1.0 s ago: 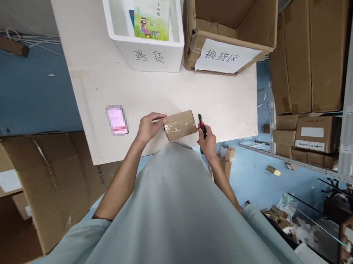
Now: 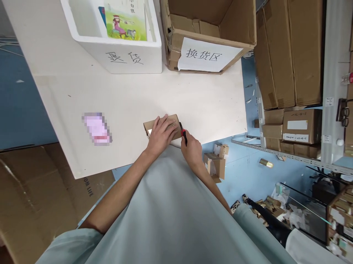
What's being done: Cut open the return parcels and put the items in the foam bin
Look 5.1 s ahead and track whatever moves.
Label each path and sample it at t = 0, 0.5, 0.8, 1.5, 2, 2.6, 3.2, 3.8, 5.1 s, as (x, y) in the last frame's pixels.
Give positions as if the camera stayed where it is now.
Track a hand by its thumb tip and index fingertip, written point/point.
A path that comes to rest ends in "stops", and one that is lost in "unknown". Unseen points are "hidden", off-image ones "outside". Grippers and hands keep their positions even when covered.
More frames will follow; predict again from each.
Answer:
red and black utility knife: (184, 133) (182, 135) (183, 136) (184, 139) (182, 135) (182, 138) (184, 137) (189, 137) (165, 140)
left hand: (176, 130)/(180, 127) (175, 130)/(179, 128) (175, 131)/(179, 129) (176, 131)/(179, 128) (176, 131)/(179, 128) (176, 131)/(179, 128) (178, 132)/(181, 129) (169, 135)/(171, 130) (150, 140)/(149, 132)
right hand: (184, 138)/(183, 134) (185, 144)/(185, 134) (186, 144)/(185, 133) (185, 147)/(185, 136) (186, 145)/(184, 131) (185, 147)/(185, 133) (187, 147)/(187, 135) (187, 140)/(188, 130) (168, 142)/(162, 136)

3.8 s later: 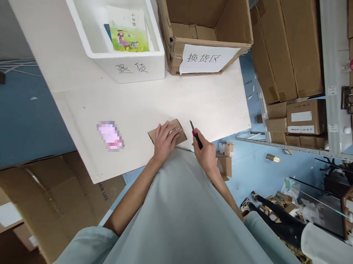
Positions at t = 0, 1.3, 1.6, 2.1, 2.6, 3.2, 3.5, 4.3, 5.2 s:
small cardboard parcel box: (168, 134) (174, 133) stops
red and black utility knife: (196, 136) (173, 140) (168, 140) (166, 140) (177, 134) (171, 140) (167, 138) (172, 136) (198, 129)
left hand: (177, 135)/(179, 131) (160, 142)/(158, 134) stops
right hand: (195, 139)/(195, 129) (176, 142)/(171, 137) (175, 139)/(167, 137) (174, 138)/(165, 137) (186, 133)/(178, 131) (176, 139)/(168, 137) (174, 137)/(166, 135) (181, 133)/(173, 133) (199, 130)/(195, 128)

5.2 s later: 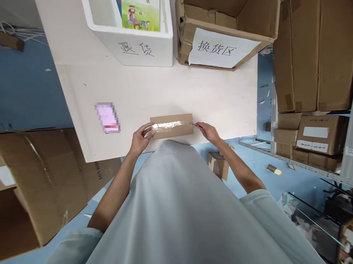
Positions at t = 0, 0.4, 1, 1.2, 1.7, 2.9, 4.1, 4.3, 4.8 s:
small cardboard parcel box: (172, 126) (162, 128) (170, 122) (168, 123) (170, 123) stops
red and black utility knife: (197, 126) (189, 126) (185, 126) (178, 133) (156, 134) (154, 136) (190, 127) stops
left hand: (156, 131)/(153, 124) (140, 132)/(136, 126) (153, 131)/(155, 128) (149, 118)/(151, 111) (159, 119)/(158, 115) (159, 119)/(158, 115) (183, 123)/(186, 121) stops
right hand: (199, 127)/(195, 125) (189, 128)/(186, 125) (188, 128)/(187, 121) (180, 134)/(180, 127) (162, 138)/(163, 129) (163, 147)/(163, 139) (189, 130)/(188, 126) (190, 132)/(188, 127) (192, 136)/(191, 126)

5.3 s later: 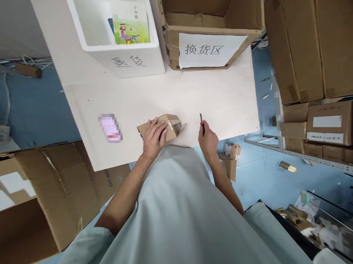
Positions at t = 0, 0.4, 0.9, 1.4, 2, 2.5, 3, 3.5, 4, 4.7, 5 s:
small cardboard parcel box: (161, 128) (152, 134) (158, 132) (164, 134) (164, 131) (161, 129) (164, 130) (164, 133) (165, 138) stops
red and black utility knife: (202, 125) (196, 122) (199, 129) stops
white translucent wrapping sleeve: hidden hidden (151, 139) (151, 139) (151, 139) (151, 139) (167, 130) (167, 132) (176, 141) (215, 119) (214, 109)
small pink book: hidden hidden hidden hidden hidden hidden hidden hidden (177, 121) (229, 93) (215, 107)
left hand: (165, 131)/(167, 125) (139, 145)/(140, 136) (134, 140)/(139, 137) (154, 144)/(149, 134) (160, 142)/(141, 124) (141, 142)/(144, 135) (173, 129)/(164, 132) (164, 133)/(161, 136) (162, 130)/(157, 134) (233, 92)/(224, 100) (219, 107)/(213, 112)
right hand: (201, 128)/(202, 122) (195, 126)/(200, 120) (186, 125)/(182, 128) (180, 130)/(174, 121) (176, 111)/(179, 107) (176, 112)/(181, 107) (177, 118)/(181, 114) (180, 120)/(183, 117) (203, 116)/(194, 111) (214, 133)/(214, 133) (232, 120)/(227, 118)

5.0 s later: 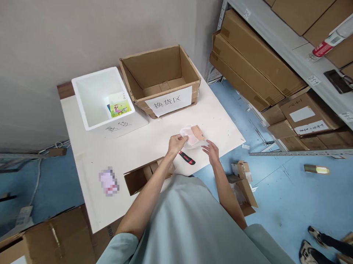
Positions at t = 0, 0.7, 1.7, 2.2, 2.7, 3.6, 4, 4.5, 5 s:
small cardboard parcel box: (147, 176) (147, 176) (140, 175) (128, 166) stops
white translucent wrapping sleeve: (191, 138) (196, 147) (201, 134) stops
small pink book: (195, 135) (200, 147) (200, 148) (200, 148) (200, 148) (191, 145) (177, 145) (173, 142) (184, 147)
left hand: (188, 137)/(186, 142) (190, 155)/(189, 152) (122, 186)/(126, 180) (106, 175)/(105, 171) (182, 158)/(184, 151) (190, 150)/(188, 150) (165, 143)/(172, 147) (173, 150)/(172, 147) (173, 152)/(170, 146)
right hand: (208, 142)/(206, 141) (203, 145)/(204, 143) (157, 173)/(158, 170) (145, 162)/(149, 161) (200, 152)/(200, 154) (196, 142)/(197, 145) (189, 148)/(185, 148) (182, 150)/(179, 147) (189, 146)/(186, 147)

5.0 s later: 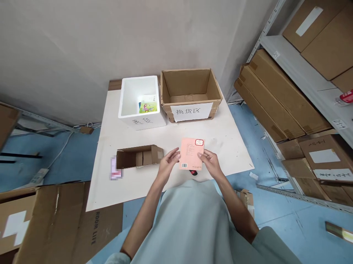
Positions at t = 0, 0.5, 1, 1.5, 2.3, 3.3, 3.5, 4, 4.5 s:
white translucent wrapping sleeve: (212, 144) (212, 144) (212, 144) (212, 144) (212, 144) (212, 144) (212, 144) (190, 157) (171, 152)
small pink book: (191, 154) (190, 155) (189, 155) (184, 159) (171, 165) (146, 98) stops
left hand: (181, 155)/(180, 149) (182, 158)/(182, 153) (176, 161)/(173, 161) (168, 165)/(170, 159) (134, 161)/(144, 163) (146, 152)/(150, 150) (165, 155)/(167, 154) (191, 168)/(191, 155) (163, 154)/(163, 150)
right hand: (197, 153)/(194, 153) (198, 155)/(194, 152) (197, 157)/(195, 151) (192, 161)/(188, 154) (153, 159)/(162, 166) (194, 151)/(198, 144) (203, 159)/(210, 150) (194, 162)/(195, 163) (181, 155)/(189, 140)

